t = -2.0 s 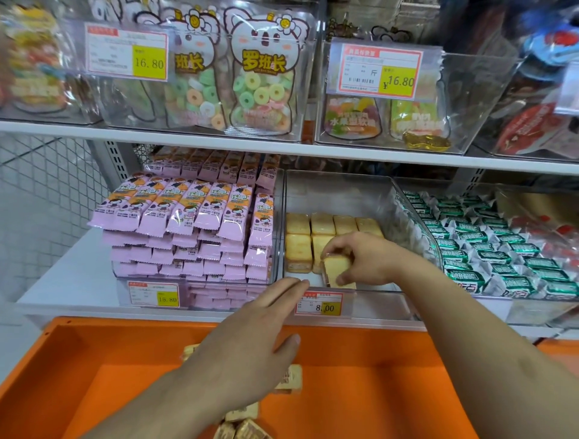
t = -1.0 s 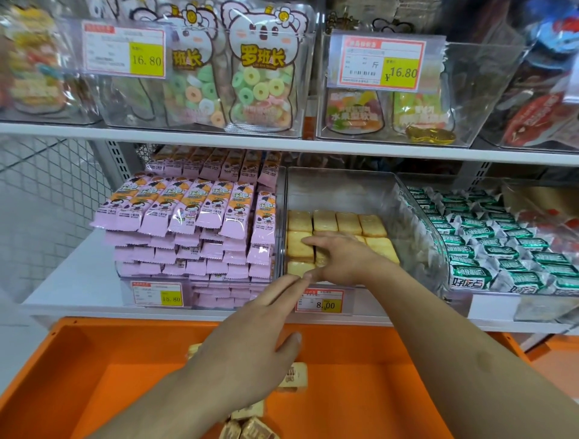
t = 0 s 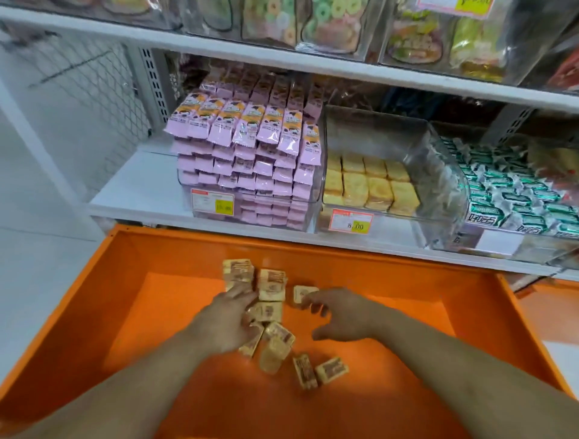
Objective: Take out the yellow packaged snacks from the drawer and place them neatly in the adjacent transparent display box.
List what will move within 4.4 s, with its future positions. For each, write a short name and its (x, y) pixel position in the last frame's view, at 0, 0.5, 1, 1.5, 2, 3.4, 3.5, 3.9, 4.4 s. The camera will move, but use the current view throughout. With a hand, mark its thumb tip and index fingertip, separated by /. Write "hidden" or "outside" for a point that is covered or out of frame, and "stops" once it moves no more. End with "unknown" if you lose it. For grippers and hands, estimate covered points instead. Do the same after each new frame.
yellow wrapped biscuit pack: (239, 279) (239, 279) (280, 306) (322, 255) (336, 237) (420, 212) (422, 213) (422, 215) (416, 223)
yellow wrapped biscuit pack: (331, 369) (330, 371) (329, 322) (399, 250) (381, 248) (501, 200) (501, 202) (491, 201) (434, 182)
left hand: (261, 328)/(257, 289) (243, 319)/(259, 293) (288, 296)/(275, 293) (332, 233)/(337, 247) (329, 226)/(350, 227) (417, 213)/(404, 201) (418, 214)/(404, 201) (411, 212)/(409, 207) (439, 173)/(435, 164)
right hand: (310, 337)/(300, 306) (343, 387)/(326, 356) (331, 327)/(335, 325) (396, 264)/(412, 256) (370, 249)/(390, 240) (493, 188)/(500, 177) (492, 189)/(499, 180) (485, 185)/(493, 175) (451, 181)/(462, 155)

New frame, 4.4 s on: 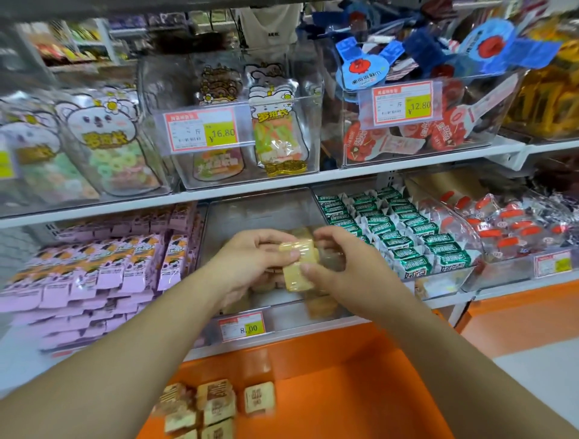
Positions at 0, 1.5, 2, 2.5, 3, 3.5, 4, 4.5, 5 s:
yellow wrapped biscuit pack: (299, 264) (285, 303) stops
yellow wrapped biscuit pack: outside outside outside outside outside (164, 401) (179, 368) (174, 393) (165, 373)
yellow wrapped biscuit pack: outside outside outside outside outside (216, 400) (222, 372) (234, 365) (253, 273)
left hand: (298, 256)/(297, 245) (279, 297)/(284, 277) outside/(188, 430) outside outside/(167, 436) (150, 426)/(173, 385) (152, 359)/(181, 343) (187, 406)/(186, 356) (188, 353)/(191, 328)
right hand: (302, 267)/(310, 235) (320, 282)/(314, 257) (256, 417)/(246, 395) outside outside/(247, 429) (240, 422)/(229, 374) (234, 375)/(225, 346) (244, 367)/(234, 334) (259, 268)/(257, 248)

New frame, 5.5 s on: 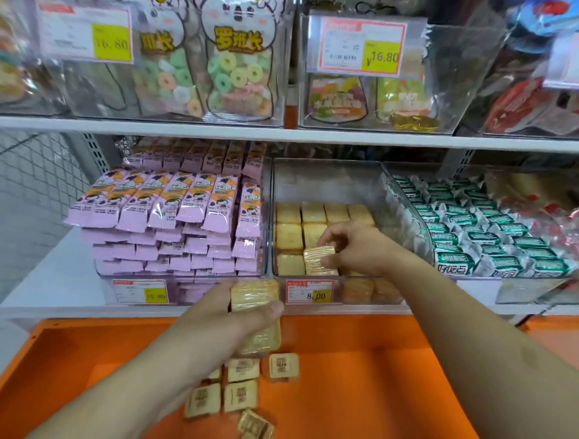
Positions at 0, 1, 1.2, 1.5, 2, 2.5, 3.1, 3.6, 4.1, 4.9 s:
yellow wrapped biscuit pack: (256, 316) (314, 230) (295, 241) (292, 235) (288, 221) (288, 202) stops
yellow wrapped biscuit pack: (195, 357) (195, 357) (195, 357) (195, 357) (195, 357) (195, 357) (195, 357) (195, 357) (203, 355) (216, 368)
yellow wrapped biscuit pack: outside outside outside outside outside outside outside outside outside (268, 400)
left hand: (291, 295)/(265, 272) (285, 299)/(296, 246) (268, 309)/(291, 254) (266, 311)/(292, 259) (260, 330)/(294, 267) (266, 331)/(299, 269) (264, 356)/(277, 286) (196, 420)/(203, 351) (188, 374)/(196, 329) (234, 430)/(221, 346)
right hand: (321, 265)/(319, 252) (311, 225)/(309, 207) (293, 231)/(294, 213) (293, 244)/(292, 214) (289, 240)/(288, 224) (283, 228)/(291, 199) (295, 260)/(290, 219) outside/(242, 395) outside (285, 426)/(264, 362)

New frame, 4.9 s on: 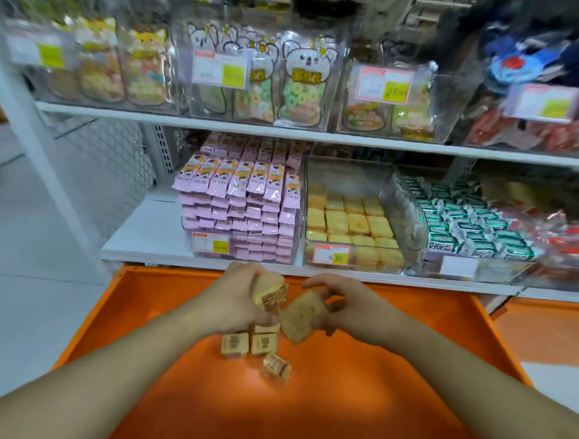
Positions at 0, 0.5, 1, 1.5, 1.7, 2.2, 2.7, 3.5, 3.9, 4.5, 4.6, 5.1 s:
yellow wrapped biscuit pack: (269, 291) (293, 266) (309, 264) (331, 243) (343, 224) (340, 221) (341, 215) (341, 204) (342, 203) (338, 198) stops
yellow wrapped biscuit pack: (302, 316) (338, 282) (344, 271) (362, 248) (372, 229) (363, 221) (365, 214) (362, 205) (365, 207) (359, 199) (359, 198) (357, 193)
left hand: (281, 326)/(271, 280) (309, 276)/(306, 262) (343, 272)/(335, 258) (358, 251)/(350, 240) (359, 230)/(335, 220) (340, 274)/(345, 227) (337, 278)/(342, 230) (335, 284)/(343, 236) stops
right hand: (314, 329)/(302, 289) (351, 278)/(346, 265) (350, 256)/(340, 240) (336, 273)/(339, 217) (349, 252)/(352, 208) (347, 235)/(347, 206) (339, 228)/(341, 207) (340, 225)/(345, 193) (343, 230)/(356, 206) (336, 220)/(344, 199) (335, 218)/(344, 196) (334, 214)/(342, 191)

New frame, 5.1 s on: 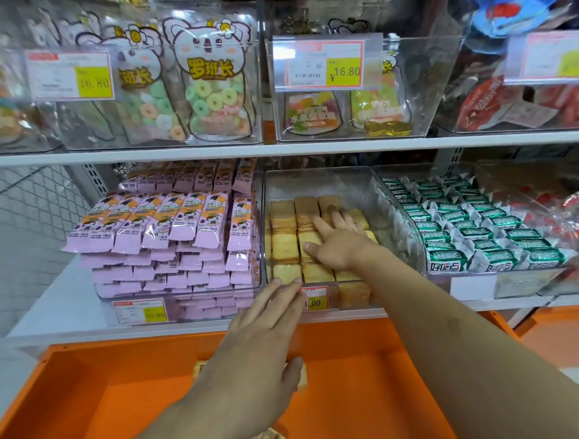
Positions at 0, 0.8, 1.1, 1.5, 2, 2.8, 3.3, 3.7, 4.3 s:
yellow wrapped biscuit pack: hidden (197, 380) (197, 380) (197, 380) (208, 399) (238, 371) (270, 325) (320, 319) (361, 218)
yellow wrapped biscuit pack: (270, 434) (270, 434) (270, 434) (270, 434) (272, 438) (307, 363) (319, 302) (360, 301) (416, 251)
left hand: (308, 349)/(310, 281) (239, 431)/(242, 362) outside/(204, 391) (214, 413)/(207, 360) (213, 411)/(204, 391) (271, 394)/(248, 323) (297, 357)/(287, 309) (339, 359)/(313, 270) (380, 236)/(351, 203)
right hand: (305, 241)/(312, 210) (299, 376)/(296, 331) outside/(253, 421) outside/(245, 430) outside/(264, 405) (297, 373)/(311, 363) (309, 361)/(307, 291) (351, 360)/(352, 259) (413, 277)/(425, 213)

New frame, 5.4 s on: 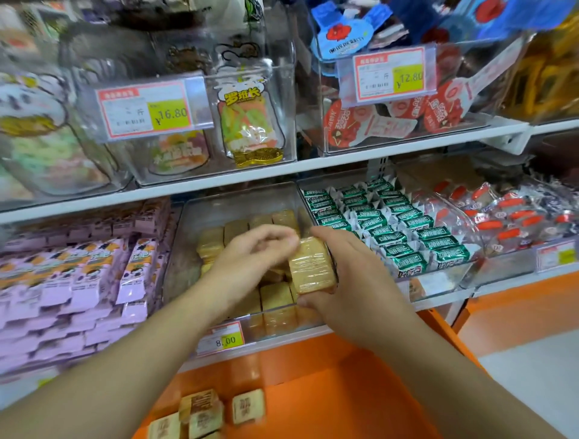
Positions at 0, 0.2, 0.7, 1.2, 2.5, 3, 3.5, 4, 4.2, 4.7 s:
yellow wrapped biscuit pack: (311, 266) (298, 266) (295, 256) (293, 249) stops
yellow wrapped biscuit pack: outside outside outside outside outside outside outside outside outside (140, 410)
yellow wrapped biscuit pack: (248, 406) (248, 406) (248, 406) (248, 406) (248, 406) (249, 424) outside (219, 408) (216, 388) (245, 354)
left hand: (297, 240)/(300, 234) (296, 271)/(290, 240) (295, 247)/(283, 235) (298, 268)/(285, 236) outside outside outside outside/(161, 414) outside/(159, 401) outside/(174, 332)
right hand: (297, 302)/(309, 225) (291, 303)/(305, 222) (310, 282)/(315, 234) (320, 292)/(321, 232) outside/(235, 398) outside/(238, 414) outside/(240, 428) (201, 389)/(175, 408) (191, 366)/(183, 378) (207, 400)/(209, 331)

